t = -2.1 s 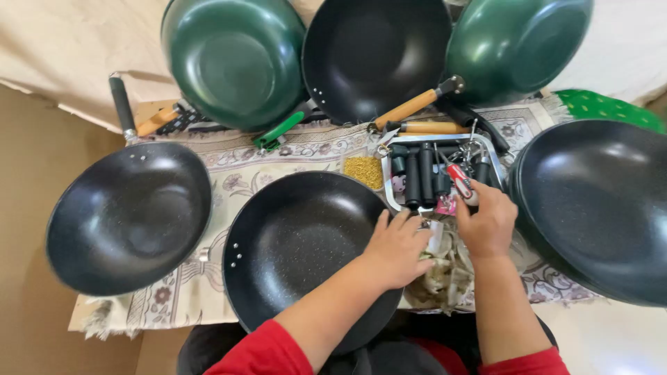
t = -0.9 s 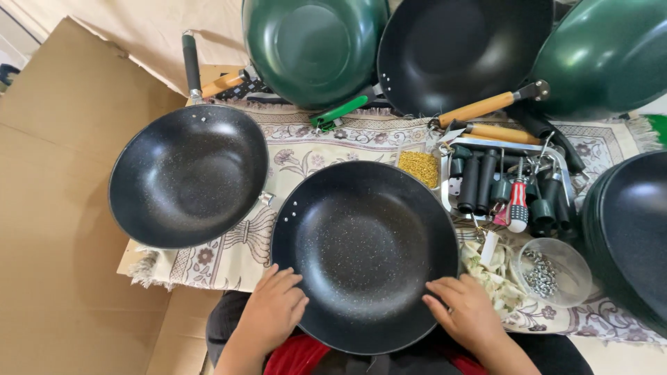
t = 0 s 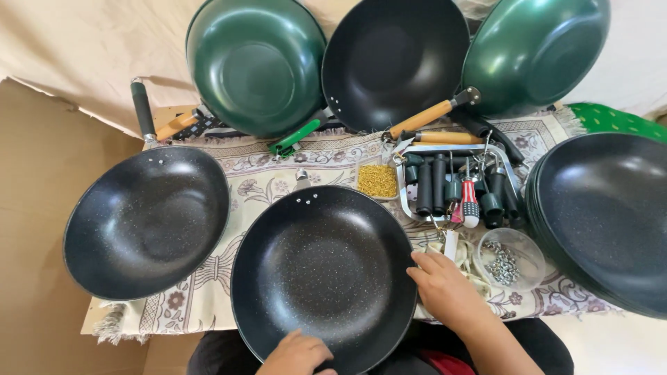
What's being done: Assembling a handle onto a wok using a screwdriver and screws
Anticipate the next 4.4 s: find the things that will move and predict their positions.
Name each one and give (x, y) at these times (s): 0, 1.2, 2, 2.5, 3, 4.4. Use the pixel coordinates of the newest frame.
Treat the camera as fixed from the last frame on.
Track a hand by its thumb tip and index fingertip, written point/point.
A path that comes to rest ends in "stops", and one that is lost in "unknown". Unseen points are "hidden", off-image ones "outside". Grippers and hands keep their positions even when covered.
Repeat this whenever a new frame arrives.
black speckled wok with handle bracket: (324, 279) (303, 277) stops
black speckled wok with dark handle: (147, 223) (147, 223) (147, 223) (147, 223) (147, 223) (148, 194)
left hand: outside/(331, 358) outside/(287, 346) (296, 345)/(286, 329) (248, 313)/(243, 301) (203, 295)/(201, 284) (233, 219)/(232, 209)
right hand: (421, 281)/(408, 269) (378, 330)/(373, 327) (369, 339)/(362, 328) (374, 338)/(367, 324) (279, 279)/(273, 265) (228, 202)/(232, 187)

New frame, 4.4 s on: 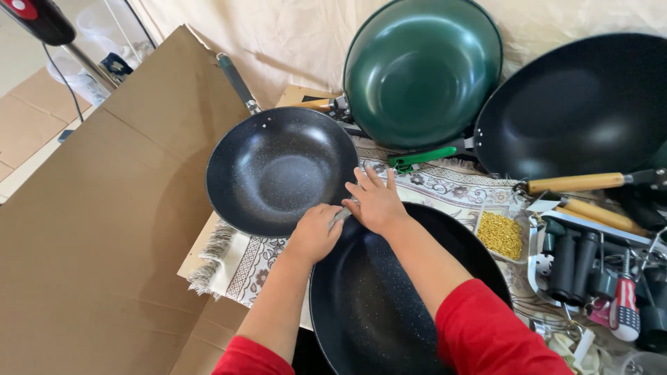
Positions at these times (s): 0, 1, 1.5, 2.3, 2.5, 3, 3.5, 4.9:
black tubular handle grip: (563, 268) (563, 268) (563, 268) (563, 268) (563, 268) (563, 268) (568, 259) outside
metal rod with pink and white tag: (583, 341) (583, 341) (595, 346) (578, 314) (572, 322) (566, 321) hidden (580, 328)
left hand: (343, 220)/(342, 209) outside/(513, 367) outside/(557, 358) outside/(540, 364) outside/(537, 362) (513, 373)/(518, 345) (509, 374)/(515, 345) outside
right hand: (344, 202)/(349, 187) outside/(540, 362) (626, 367)/(626, 356) (591, 330)/(583, 317) (592, 334)/(589, 319) (580, 333)/(578, 320) (541, 288)/(566, 283) outside

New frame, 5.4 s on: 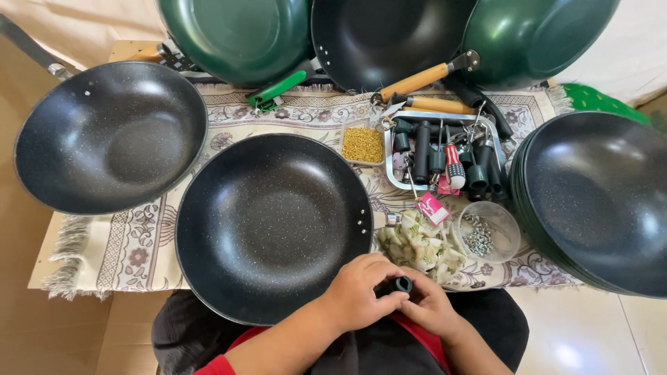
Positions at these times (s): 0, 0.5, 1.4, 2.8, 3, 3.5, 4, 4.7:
black speckled wok with handle bracket: (273, 228) (270, 226) (268, 226) (255, 231) (255, 232) (252, 233) (251, 236) (250, 241)
black tubular handle grip: (400, 285) (443, 241) (412, 217) (391, 227) (389, 222) (382, 215) (381, 210) (400, 205)
left hand: (405, 293)/(399, 276) (396, 239)/(397, 215) (392, 224)/(391, 210) (378, 231)/(379, 214) (379, 230)/(378, 213) (376, 224)/(376, 207) (374, 222)/(373, 201) (373, 221)/(371, 201)
right hand: (399, 301)/(392, 272) (440, 252)/(444, 230) (424, 225)/(423, 209) (408, 237)/(404, 215) (410, 234)/(404, 212) (402, 225)/(394, 205) (393, 219)/(388, 200) (415, 213)/(415, 191)

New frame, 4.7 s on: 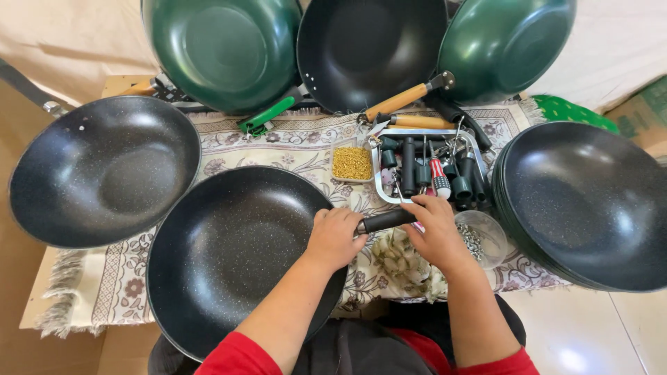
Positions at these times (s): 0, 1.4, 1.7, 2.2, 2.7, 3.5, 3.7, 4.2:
black tubular handle grip: (389, 220) (390, 200) stops
dark green end cap on metal rod: (423, 175) (423, 175) (423, 175) (423, 175) (423, 175) (418, 168) (422, 166) (452, 146)
left hand: (365, 236)/(362, 216) (358, 221)/(350, 204) (358, 221)/(351, 204) (358, 222)/(351, 205) (359, 224)/(352, 206) (362, 228)/(355, 211) stops
right hand: (404, 226)/(402, 205) (428, 200)/(426, 182) (441, 198)/(439, 181) (461, 182)/(459, 171) (418, 210)/(419, 206) (416, 176)/(419, 160) (416, 176)/(422, 159) (456, 147)/(463, 133)

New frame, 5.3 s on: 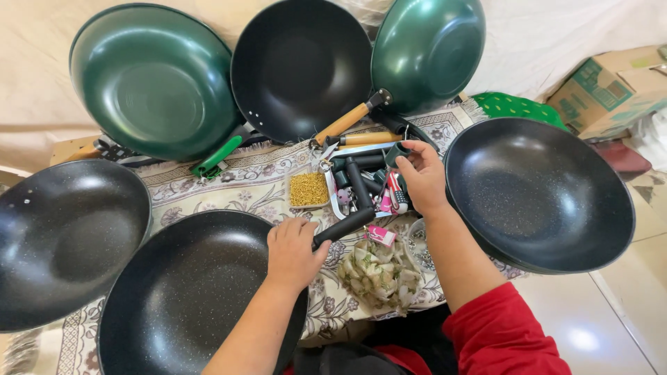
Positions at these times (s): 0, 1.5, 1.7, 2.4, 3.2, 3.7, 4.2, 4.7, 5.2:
black tubular handle grip: (346, 225) (356, 222) (356, 222) (350, 225) (344, 230) (344, 230) (344, 230) (349, 230) (365, 234)
dark green end cap on metal rod: (397, 155) (348, 138) stops
dark green end cap on eye bolt: (405, 188) (405, 188) (400, 180) (400, 208) (338, 269) (334, 277) (360, 287) (435, 236) (454, 228)
left hand: (328, 243)/(315, 225) (354, 237)/(351, 218) (355, 240)/(352, 220) (354, 251)/(354, 234) (349, 268)/(348, 247) (345, 279)/(342, 255) (366, 294)/(362, 265) (341, 240)/(338, 222) (367, 248)/(360, 227)
right hand: (400, 157)/(407, 143) (409, 143)/(405, 139) (402, 175)/(406, 169) (415, 196)/(409, 185) (385, 268)/(378, 257) (398, 265)/(393, 253) (383, 277)/(381, 273) (452, 238)/(451, 236) (469, 226)/(464, 225)

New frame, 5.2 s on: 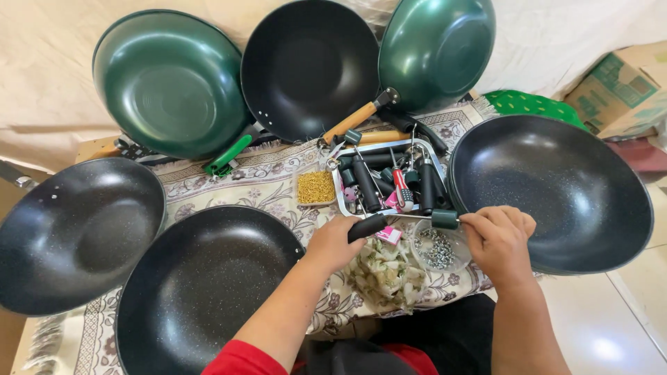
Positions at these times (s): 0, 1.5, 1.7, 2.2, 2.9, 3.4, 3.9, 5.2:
black speckled wok with handle bracket: (214, 299) (213, 301) (211, 300) (209, 300) (207, 304) (208, 304) (206, 305) (201, 304)
black tubular handle grip: (364, 228) (362, 216) (358, 218) (348, 222) (345, 226) stops
dark green end cap on eye bolt: (444, 219) (387, 208) (384, 205) (379, 202) stops
left hand: (366, 241)/(360, 221) (390, 212)/(384, 200) (389, 210)/(383, 199) (381, 207)/(376, 196) (380, 208)/(376, 196) (378, 210)/(375, 197) (378, 210)/(375, 195) (376, 208)/(378, 190)
right hand: (467, 220)/(462, 219) (401, 208)/(403, 206) (397, 204)/(397, 202) (401, 198)/(395, 184) (398, 193)/(390, 186) (397, 199)/(389, 189) (392, 188)/(387, 183) (391, 186)/(388, 188)

